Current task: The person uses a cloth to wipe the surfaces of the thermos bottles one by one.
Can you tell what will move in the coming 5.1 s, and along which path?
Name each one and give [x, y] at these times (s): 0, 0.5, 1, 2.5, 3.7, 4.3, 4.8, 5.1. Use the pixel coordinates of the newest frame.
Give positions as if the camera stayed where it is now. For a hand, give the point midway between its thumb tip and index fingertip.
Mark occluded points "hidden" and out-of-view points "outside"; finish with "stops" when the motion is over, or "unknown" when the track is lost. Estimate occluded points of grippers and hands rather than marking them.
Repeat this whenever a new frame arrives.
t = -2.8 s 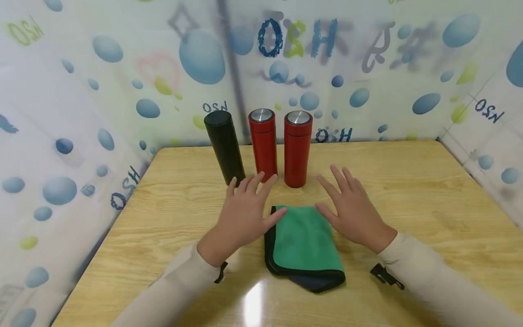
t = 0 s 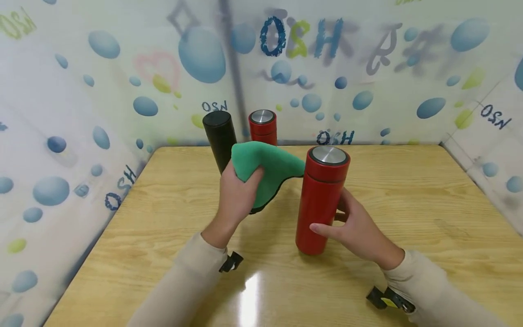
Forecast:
green cloth with black trim: [266, 170] [281, 185] [293, 191] [282, 185] [295, 190] [302, 192] [287, 182] [296, 185]
red thermos with silver top: [320, 203] [316, 210] [318, 211] [315, 211] [322, 209] [325, 209] [314, 217] [318, 208]
left hand: [256, 162] [284, 180] [289, 181] [285, 187] [297, 189] [304, 188] [288, 178] [298, 183]
right hand: [311, 204] [308, 210] [308, 215] [306, 215] [315, 205] [321, 198] [317, 206] [322, 200]

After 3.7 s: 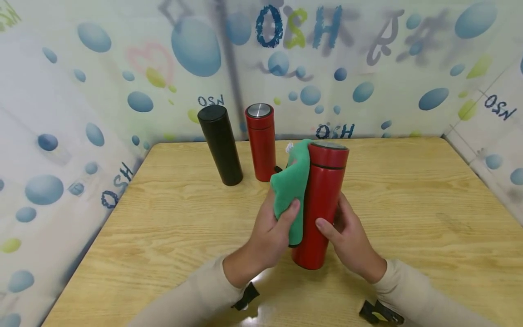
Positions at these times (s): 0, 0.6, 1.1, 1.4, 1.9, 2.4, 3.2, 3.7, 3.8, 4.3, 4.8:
green cloth with black trim: [292, 187] [300, 190] [283, 180] [293, 183] [282, 179] [292, 180] [286, 180] [286, 181] [283, 180] [274, 174] [289, 181]
red thermos with silver top: [320, 206] [324, 206] [313, 215] [317, 204] [311, 209] [314, 200] [313, 202] [312, 203] [309, 204] [303, 205] [313, 200]
left hand: [294, 186] [302, 185] [286, 175] [295, 180] [286, 174] [293, 181] [289, 178] [289, 178] [286, 176] [278, 170] [291, 183]

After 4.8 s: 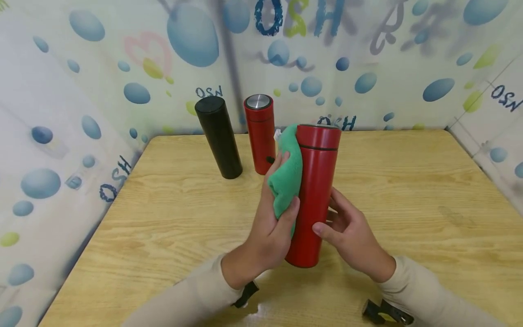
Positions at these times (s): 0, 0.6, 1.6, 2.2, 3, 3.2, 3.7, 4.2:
green cloth with black trim: [288, 176] [276, 170] [305, 171] [323, 203] [321, 204] [319, 203] [288, 200] [245, 199]
red thermos with silver top: [313, 195] [306, 198] [337, 169] [397, 140] [408, 141] stops
left hand: [290, 178] [279, 169] [305, 186] [315, 195] [313, 196] [312, 195] [273, 188] [230, 187]
right hand: [310, 201] [312, 202] [325, 183] [386, 150] [401, 147] [402, 147] [353, 173] [278, 147]

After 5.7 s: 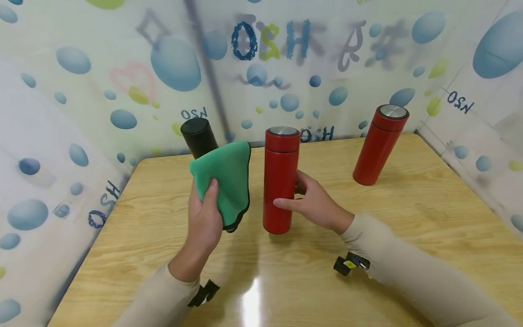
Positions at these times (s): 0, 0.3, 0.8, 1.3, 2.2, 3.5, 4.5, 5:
green cloth with black trim: [226, 182] [250, 169] [270, 181] [266, 183] [260, 175] [251, 176] [250, 173] [272, 182]
red thermos with silver top: [279, 182] [287, 199] [295, 205] [293, 206] [290, 207] [283, 200] [281, 198] [294, 182]
left hand: [211, 171] [244, 164] [271, 177] [268, 175] [263, 170] [255, 175] [253, 166] [275, 182]
right hand: [272, 185] [280, 200] [285, 209] [284, 211] [293, 201] [293, 201] [290, 205] [297, 192]

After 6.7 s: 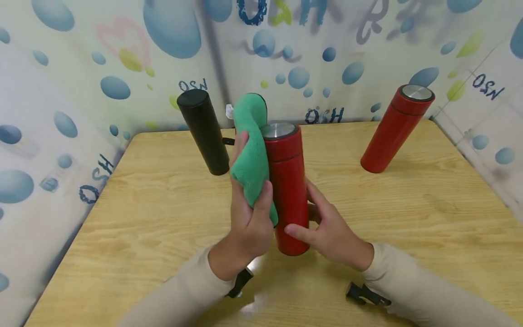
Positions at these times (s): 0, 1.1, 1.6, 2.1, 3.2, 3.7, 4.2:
green cloth with black trim: [252, 156] [288, 179] [264, 164] [253, 156] [261, 152] [254, 165] [282, 188]
red thermos with silver top: [289, 189] [345, 135] [319, 145] [305, 164] [305, 171] [305, 163] [332, 141]
left hand: [259, 158] [275, 162] [251, 151] [252, 151] [262, 158] [249, 153] [274, 167]
right hand: [285, 199] [336, 143] [317, 156] [311, 168] [312, 177] [309, 174] [316, 162]

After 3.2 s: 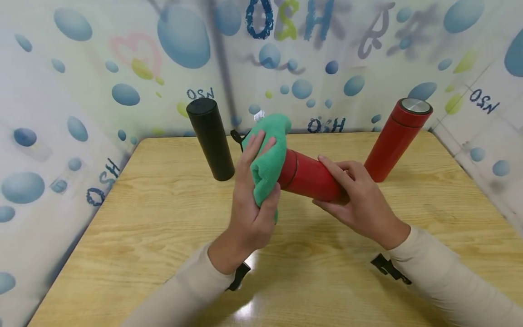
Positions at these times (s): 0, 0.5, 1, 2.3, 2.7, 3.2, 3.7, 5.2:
green cloth with black trim: [269, 156] [261, 169] [287, 192] [277, 203] [255, 200] [254, 199] [232, 198] [189, 201]
red thermos with silver top: [309, 176] [309, 169] [336, 148] [349, 140] stops
left hand: [270, 162] [256, 158] [279, 172] [260, 184] [239, 179] [239, 178] [215, 177] [170, 184]
right hand: [315, 182] [313, 180] [320, 167] [336, 147] [342, 143] [342, 144] [348, 150] [214, 144]

